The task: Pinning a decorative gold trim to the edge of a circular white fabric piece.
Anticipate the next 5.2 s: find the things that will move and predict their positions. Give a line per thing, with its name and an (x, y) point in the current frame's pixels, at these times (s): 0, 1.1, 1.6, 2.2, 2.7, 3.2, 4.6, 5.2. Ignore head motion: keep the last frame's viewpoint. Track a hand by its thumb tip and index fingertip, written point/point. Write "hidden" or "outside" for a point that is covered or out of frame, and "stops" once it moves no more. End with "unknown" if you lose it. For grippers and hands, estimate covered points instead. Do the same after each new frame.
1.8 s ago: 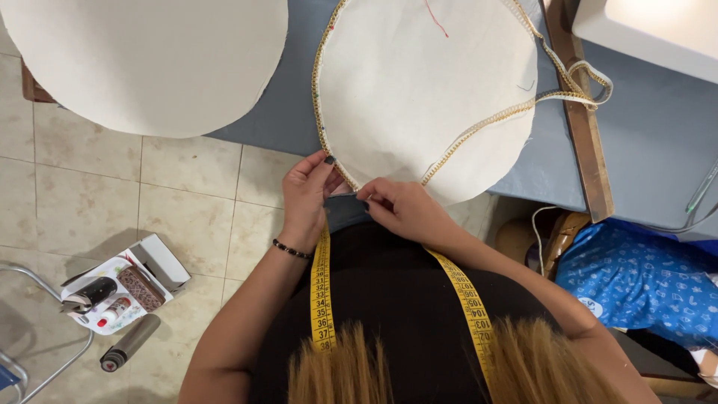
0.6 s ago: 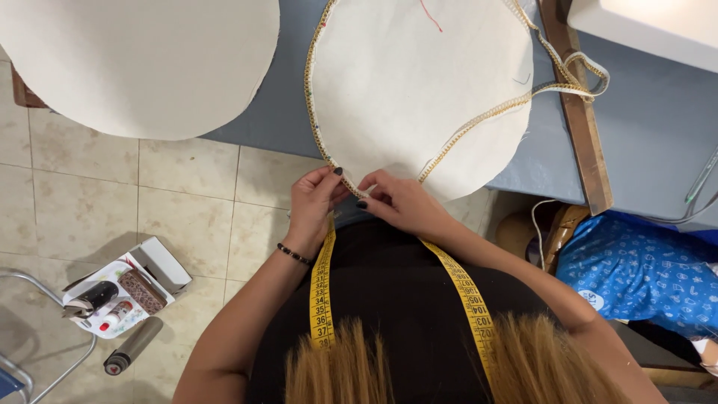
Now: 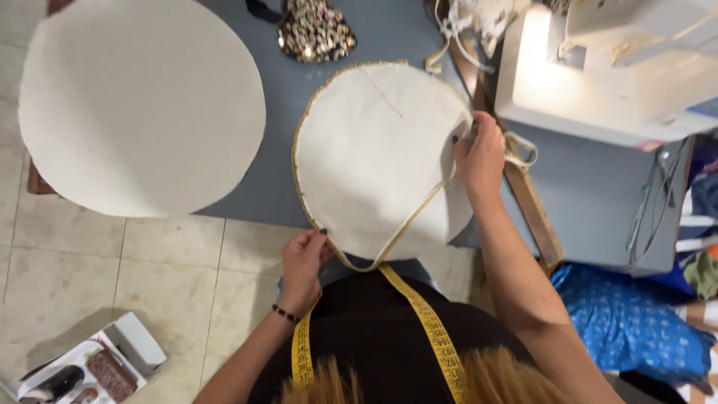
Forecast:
white fabric circle: (384, 162) (389, 128) (397, 125) (399, 119) stops
gold and white trim: (402, 229) (414, 201) (418, 206) (420, 205) (411, 230) stops
needle with red thread: (385, 98) (385, 98) hidden hidden (372, 183) (372, 187) stops
left hand: (325, 231)/(329, 232) (349, 206)/(352, 206) (354, 210)/(351, 206) (357, 210)/(353, 203) (364, 218)/(359, 210) (361, 211)/(363, 211) (361, 213)/(360, 212) (352, 208)/(355, 210)

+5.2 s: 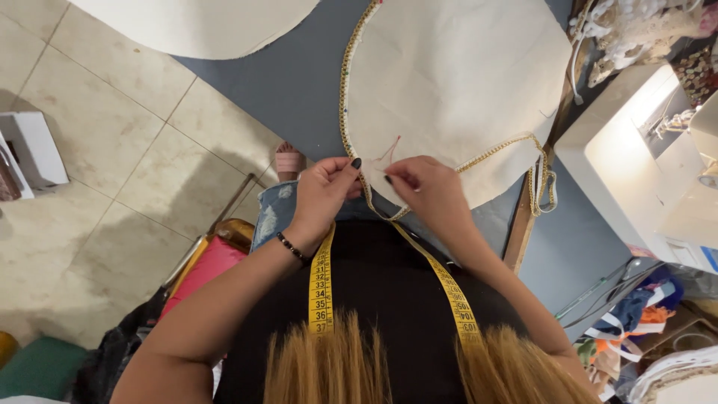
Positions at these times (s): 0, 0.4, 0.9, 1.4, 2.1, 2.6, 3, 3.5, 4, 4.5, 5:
white fabric circle: (454, 95) (446, 97) (446, 96) (446, 96) (446, 96) (446, 96) (440, 112) (436, 114) (434, 115) (430, 120) (432, 120)
gold and white trim: (398, 213) (425, 195) (434, 189) (434, 189) (434, 189) (411, 199) (420, 192) (416, 195) (419, 192) (438, 210) (454, 218)
needle with red thread: (389, 154) (489, 111) (508, 158) (549, 131) hidden hidden hidden hidden hidden hidden hidden
left hand: (358, 161)/(358, 162) (361, 154)/(361, 163) (476, 177)/(479, 117) (546, 114)/(544, 117) (392, 108)/(405, 107) (336, 139)/(367, 124) (330, 161)/(354, 152) (330, 180)/(357, 168) (339, 194)/(360, 177) (344, 201)/(363, 178) (346, 202)/(366, 180)
right hand: (394, 177)/(389, 170) (511, 111)/(513, 106) (541, 158)/(555, 135) (557, 190)/(554, 179) (501, 212)/(495, 199) (490, 193)/(489, 195) (378, 211)/(392, 197) (375, 209)/(380, 205) (376, 207)/(378, 202) (408, 228)/(406, 224) (419, 230)/(409, 219)

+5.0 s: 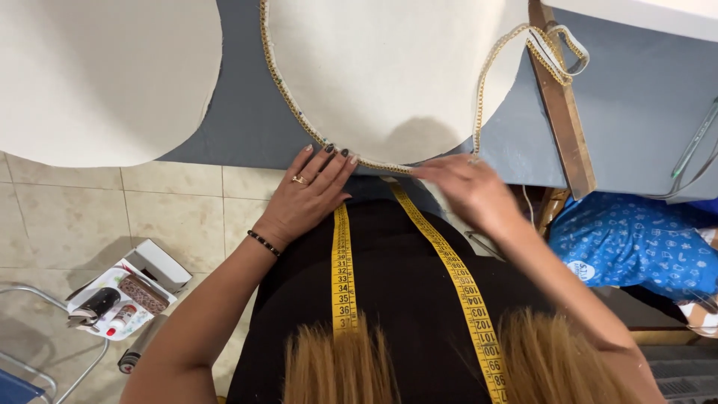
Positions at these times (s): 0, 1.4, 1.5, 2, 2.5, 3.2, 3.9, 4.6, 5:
white fabric circle: (395, 63) (396, 73) (396, 74) (397, 74) (396, 73) (395, 72) (396, 75) (387, 73) (377, 73)
gold and white trim: (476, 140) (468, 144) (468, 145) (469, 145) (468, 145) (469, 144) (468, 146) (455, 143) (437, 140)
left hand: (354, 189)/(356, 160) (353, 188)/(359, 163) (353, 189)/(359, 163) (352, 189)/(359, 163) (351, 189)/(359, 164) (350, 188)/(358, 164) (349, 189)/(356, 163) (331, 180)/(335, 158) (313, 177)/(316, 152)
right hand: (431, 177)/(415, 172) (375, 166)/(374, 160) (376, 165)/(375, 160) (374, 165)/(375, 161) (372, 163)/(371, 159) (371, 162)/(370, 159) (371, 159)/(368, 156) (378, 178)/(376, 164) (369, 184)/(370, 172)

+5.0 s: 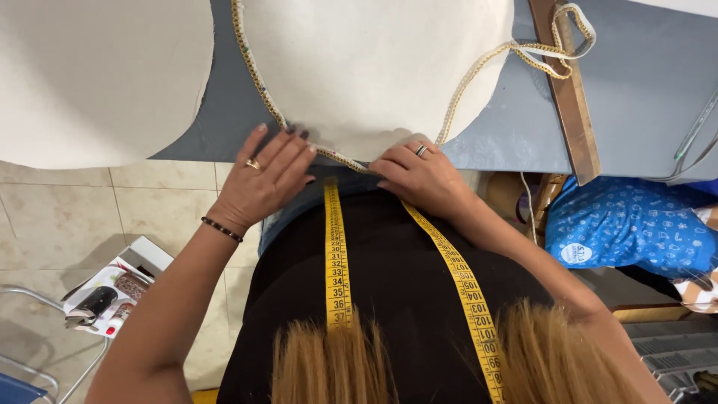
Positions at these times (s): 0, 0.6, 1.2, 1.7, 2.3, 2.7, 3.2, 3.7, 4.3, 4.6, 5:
left hand: (314, 173)/(317, 146) (307, 176)/(306, 143) (306, 180)/(308, 150) (306, 179)/(306, 151) (304, 173)/(306, 148) (305, 174)/(307, 149) (316, 179)/(318, 150) (310, 177)/(309, 148) (322, 188)/(323, 157) stops
right hand: (373, 178)/(373, 165) (340, 177)/(347, 157) (345, 163)/(351, 160) (344, 149)/(336, 146) (328, 166)/(333, 158) (335, 168)/(336, 164) (337, 162)/(339, 159) (338, 164)/(340, 159) (337, 162)/(341, 159) (340, 161)/(344, 156) (345, 163)/(347, 157)

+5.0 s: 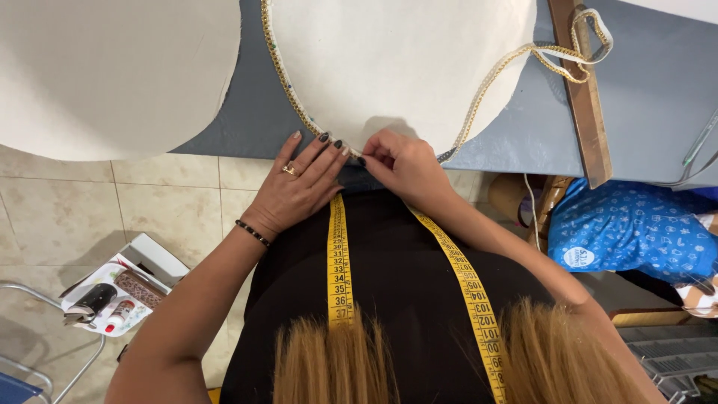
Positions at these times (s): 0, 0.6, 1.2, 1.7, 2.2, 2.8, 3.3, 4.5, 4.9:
white fabric circle: (401, 63) (399, 28) (392, 36) (392, 36) (392, 36) (402, 47) stops
left hand: (344, 182)/(347, 154) (345, 181)/(352, 153) (319, 175)/(347, 159) (321, 177)/(340, 163) (325, 172)/(346, 157) (335, 171)/(352, 155) stops
right hand: (365, 161)/(367, 155) (370, 153)/(373, 143) outside unknown

